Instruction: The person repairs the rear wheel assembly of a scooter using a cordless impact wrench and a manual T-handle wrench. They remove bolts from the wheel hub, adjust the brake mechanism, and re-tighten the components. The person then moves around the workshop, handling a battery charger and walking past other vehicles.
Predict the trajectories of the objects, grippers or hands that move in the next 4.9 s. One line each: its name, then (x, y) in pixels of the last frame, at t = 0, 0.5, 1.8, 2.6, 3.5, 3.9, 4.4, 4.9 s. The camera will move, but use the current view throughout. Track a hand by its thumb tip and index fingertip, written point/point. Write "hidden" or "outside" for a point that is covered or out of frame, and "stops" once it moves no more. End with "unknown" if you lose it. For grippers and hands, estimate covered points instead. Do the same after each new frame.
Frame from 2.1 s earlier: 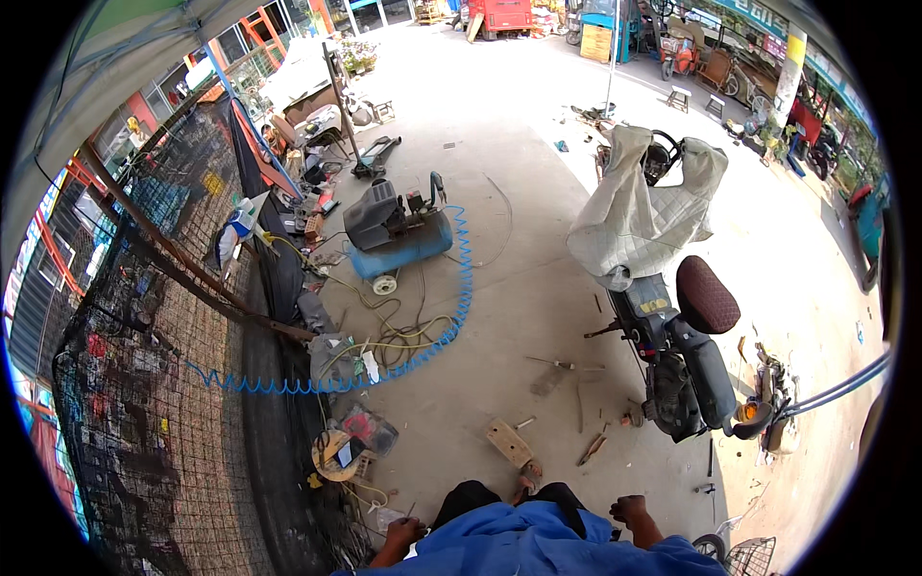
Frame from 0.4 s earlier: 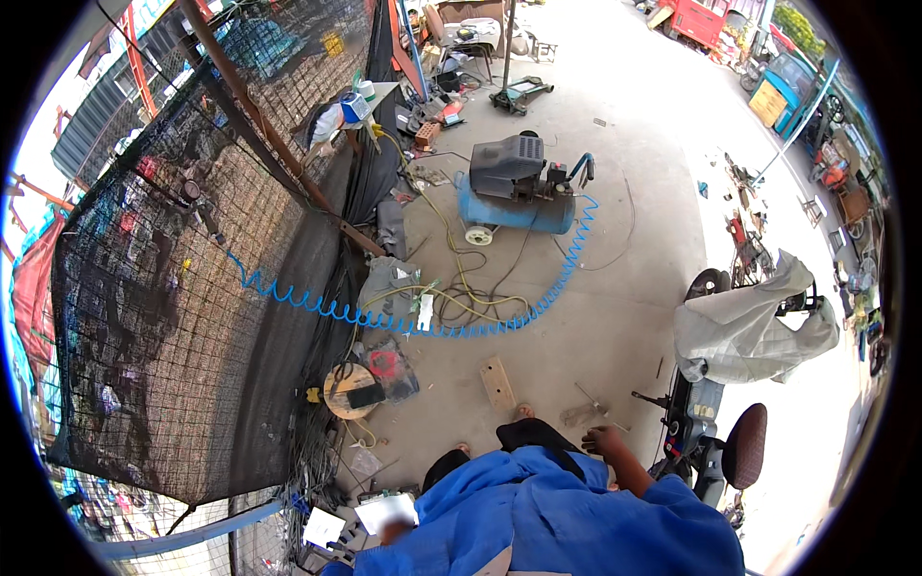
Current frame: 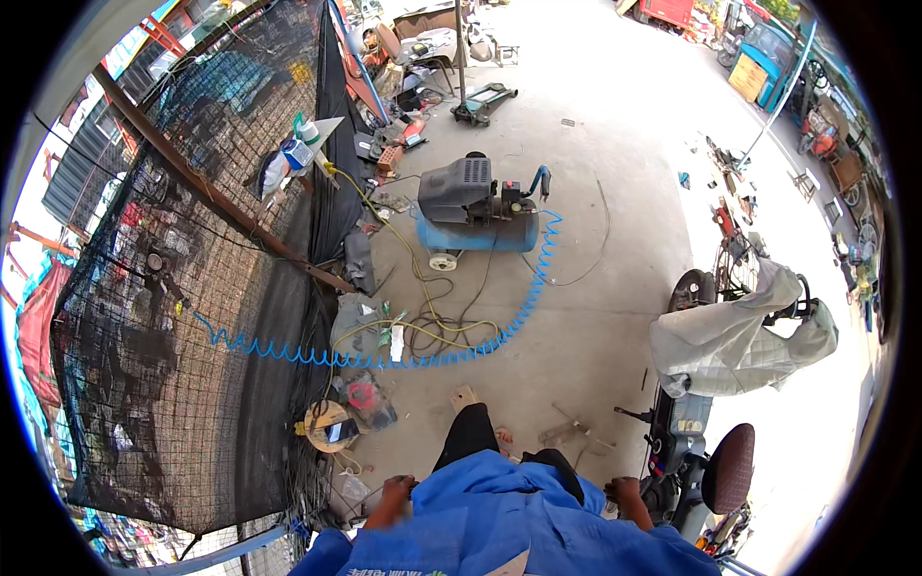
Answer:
left hand: (410, 477)/(413, 480) (417, 446)/(415, 447) (546, 201)/(539, 207) (524, 133)/(529, 138) (504, 103)/(505, 106) (538, 64)/(539, 66) (526, 36)/(527, 37) (534, 31)/(535, 33)
right hand: (615, 479)/(608, 484) (622, 434)/(619, 439) (667, 198)/(668, 199) (619, 109)/(622, 108) (512, 36)/(512, 38) (451, 37)/(444, 37) (419, 60)/(412, 63) (438, 38)/(427, 45)

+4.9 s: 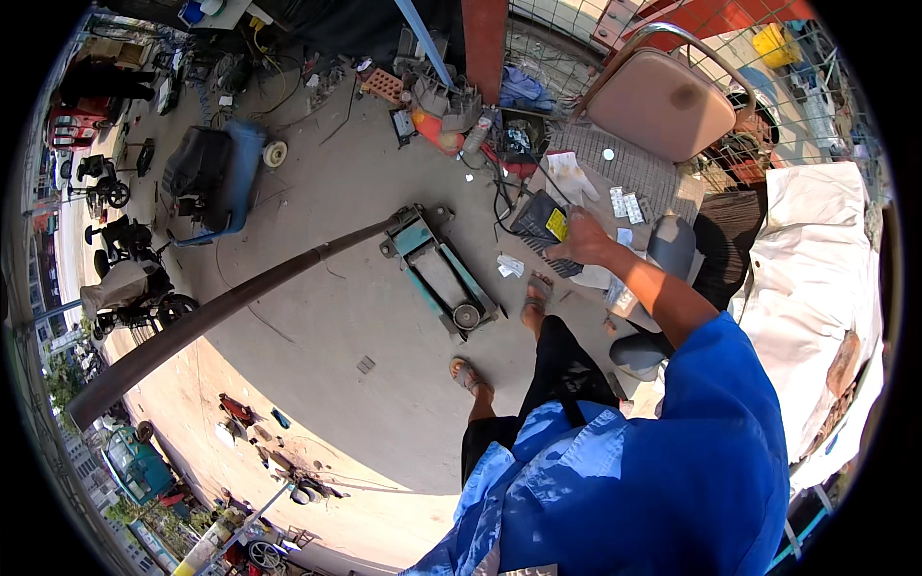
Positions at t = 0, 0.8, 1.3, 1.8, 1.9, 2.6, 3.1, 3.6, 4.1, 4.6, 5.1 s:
black battery charger with yellow label and cords: (547, 232) (328, 561) (282, 540) (237, 443) (225, 435) (151, 350) (132, 302) (99, 267) (85, 254) (80, 250) (78, 214)
left hand: (433, 466)/(437, 465) (354, 486)/(379, 468) unknown
right hand: (554, 256)/(568, 218) (377, 564)/(346, 514) (310, 539)/(296, 499) (217, 464)/(217, 441) (202, 453)/(204, 431) (128, 369)/(140, 356) (110, 308)/(125, 300) (110, 251)/(120, 245) (96, 249)/(102, 240) (89, 253)/(89, 239) (83, 218)/(88, 205)

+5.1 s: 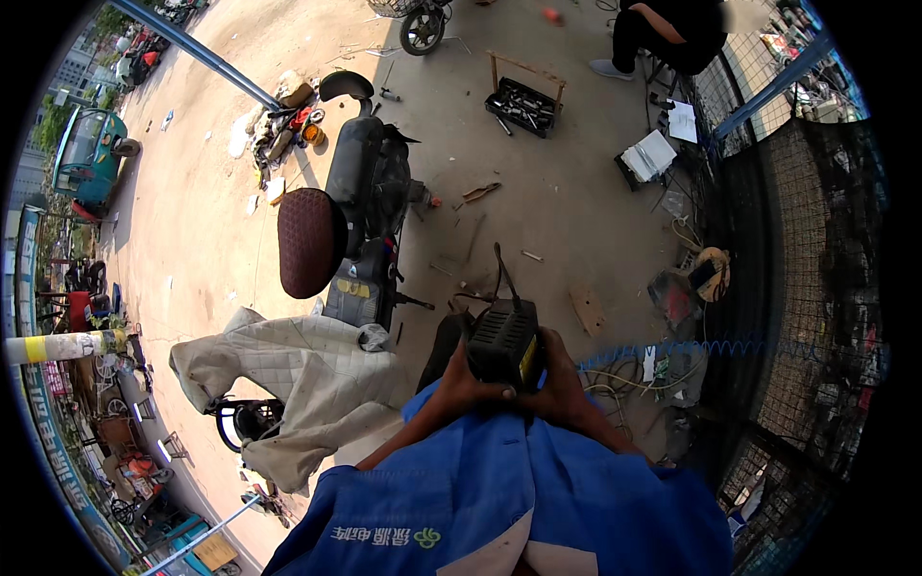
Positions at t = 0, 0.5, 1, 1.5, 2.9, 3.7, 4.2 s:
black battery charger with yellow label and cords: (506, 343) (536, 197) (485, 81) (434, 15) (300, 7) outside outside
left hand: (510, 393)/(496, 325) (543, 238)/(511, 179) (499, 98)/(468, 78) (452, 22)/(426, 24) (306, 1)/(303, 15) outside/(292, 1) unknown
right hand: (504, 393)/(533, 327) (536, 236)/(557, 188) (492, 97)/(505, 75) (450, 13)/(447, 5) outside/(307, 1) outside outside

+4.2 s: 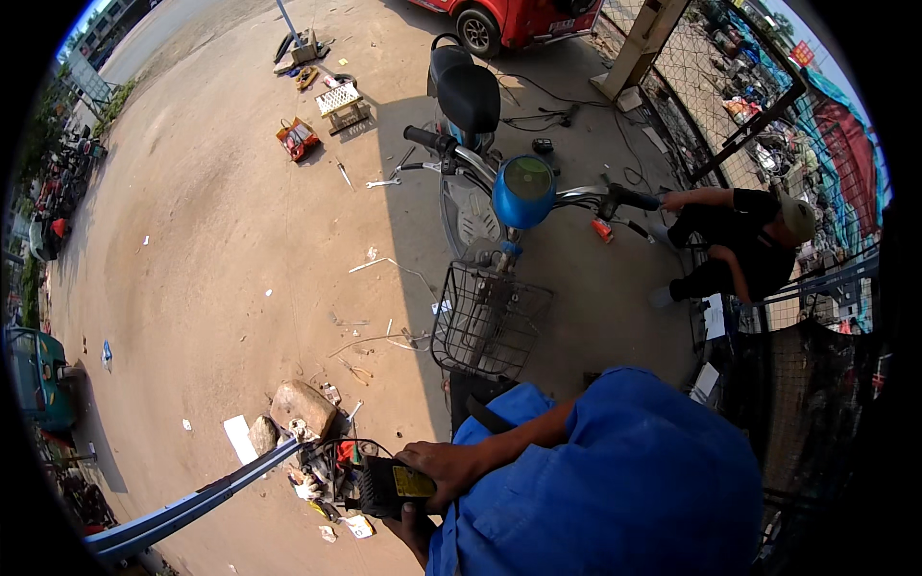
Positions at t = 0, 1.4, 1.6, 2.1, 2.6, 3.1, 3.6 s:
black battery charger with yellow label and cords: (396, 487) (514, 530) (522, 518) (533, 497) (545, 504) (544, 520) (547, 559)
right hand: (429, 504)/(399, 463) (536, 548)/(520, 508) (543, 538)/(527, 495) (564, 512)/(538, 472) (579, 511)/(544, 480) (585, 509)/(538, 500) (575, 540)/(537, 546)

